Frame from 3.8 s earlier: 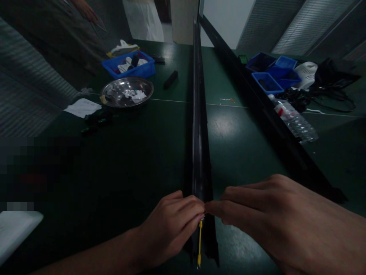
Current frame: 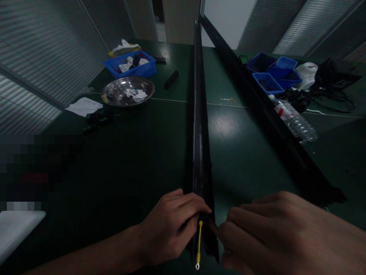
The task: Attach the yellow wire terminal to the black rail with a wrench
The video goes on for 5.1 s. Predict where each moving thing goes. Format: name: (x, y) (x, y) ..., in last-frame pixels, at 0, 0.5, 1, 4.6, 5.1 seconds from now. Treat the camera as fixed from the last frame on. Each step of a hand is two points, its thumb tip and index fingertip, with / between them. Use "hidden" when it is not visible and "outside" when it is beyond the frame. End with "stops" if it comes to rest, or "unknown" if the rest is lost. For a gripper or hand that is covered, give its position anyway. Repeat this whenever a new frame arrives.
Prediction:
left hand: (196, 216)/(214, 215) (198, 218)/(214, 219) (201, 218)/(210, 222) (198, 220)/(215, 220) (203, 223)/(213, 218)
right hand: (228, 242)/(243, 264) (214, 244)/(227, 249) (216, 214)/(229, 224) (226, 243)/(213, 246) (228, 225)/(229, 243)

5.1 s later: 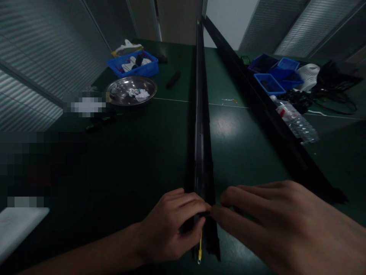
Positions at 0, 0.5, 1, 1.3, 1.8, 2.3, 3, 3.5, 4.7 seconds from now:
small silver wrench: hidden hidden (217, 210) (225, 208) (224, 199) (218, 191) (221, 198) (225, 217) (220, 209)
left hand: (203, 220)/(213, 215) (203, 215)/(214, 212) (202, 216)/(214, 211) (203, 215)/(213, 212) (191, 198)/(205, 202) (187, 191)/(199, 198) (186, 191)/(198, 200) (187, 191)/(198, 200) (187, 195)/(199, 203)
right hand: (228, 220)/(229, 238) (235, 219)/(229, 238) (244, 217)/(232, 224) (246, 211)/(236, 203) (223, 200)/(218, 208) (214, 191)/(211, 201) (219, 200)/(213, 208) (221, 218)/(213, 223) (217, 210)/(210, 217)

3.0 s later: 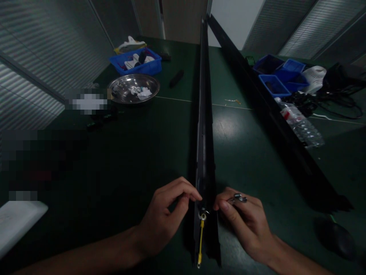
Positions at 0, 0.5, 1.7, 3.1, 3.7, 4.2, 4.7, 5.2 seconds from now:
small silver wrench: (224, 202) (229, 222) (224, 214) (225, 213) (226, 224) (225, 226) (222, 233) (220, 236)
yellow wire with ring terminals: (201, 241) (201, 241) (201, 241) (202, 243) (201, 244) (198, 247) stops
left hand: (189, 194)/(201, 204) (189, 194)/(200, 204) (189, 198)/(202, 208) (192, 223)/(211, 217) (191, 225)/(212, 212) (190, 226)/(212, 213) (189, 226)/(209, 213) (187, 224)/(208, 214)
right hand: (222, 205)/(216, 212) (225, 224)/(216, 228) (220, 215)/(213, 222) (218, 216)/(214, 221) (216, 239)/(215, 228) (221, 237)/(211, 227) (219, 245)/(211, 237) (216, 246)/(211, 243)

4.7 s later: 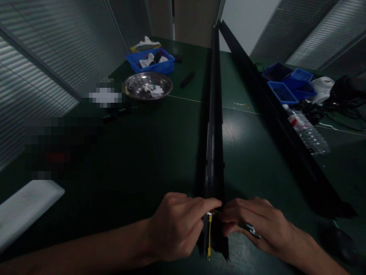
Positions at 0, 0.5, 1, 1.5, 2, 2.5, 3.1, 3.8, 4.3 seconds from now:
small silver wrench: (236, 222) (233, 226) (229, 237) (234, 209) (229, 205) (226, 205) (224, 201) (230, 197) (231, 203)
left hand: (202, 215)/(222, 205) (201, 214)/(221, 205) (202, 215)/(221, 207) (202, 213)/(221, 205) (201, 211)/(220, 202) (202, 210)/(220, 192) (202, 210)/(222, 194) stops
right hand: (234, 232)/(224, 227) (229, 234)/(223, 232) (225, 234)/(221, 237) (226, 212)/(225, 214) (224, 210)/(217, 213) (219, 212)/(213, 215) (219, 210)/(220, 217) (227, 200)/(225, 207) (226, 207)/(224, 213)

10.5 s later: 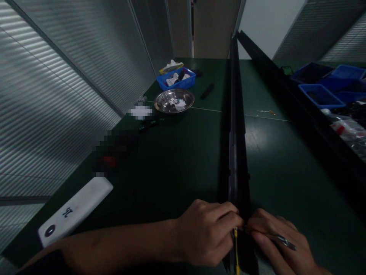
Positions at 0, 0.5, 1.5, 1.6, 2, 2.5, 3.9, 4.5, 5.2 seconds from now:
small silver wrench: (270, 235) (266, 223) (268, 224) (268, 222) (268, 226) (268, 222) (268, 226) (267, 230) (275, 232)
left hand: (230, 232)/(242, 230) (231, 226)/(246, 229) (230, 226)/(250, 224) (230, 226)/(250, 224) (230, 226)/(251, 223) (229, 229)/(249, 226) (228, 227)/(252, 216) stops
right hand: (259, 234)/(248, 236) (262, 230)/(252, 232) (256, 231)/(253, 225) (257, 228)/(254, 226) (259, 230)/(253, 229) (259, 225)/(253, 229) (261, 227)/(254, 232) (262, 238)/(253, 237) (271, 241)/(263, 241)

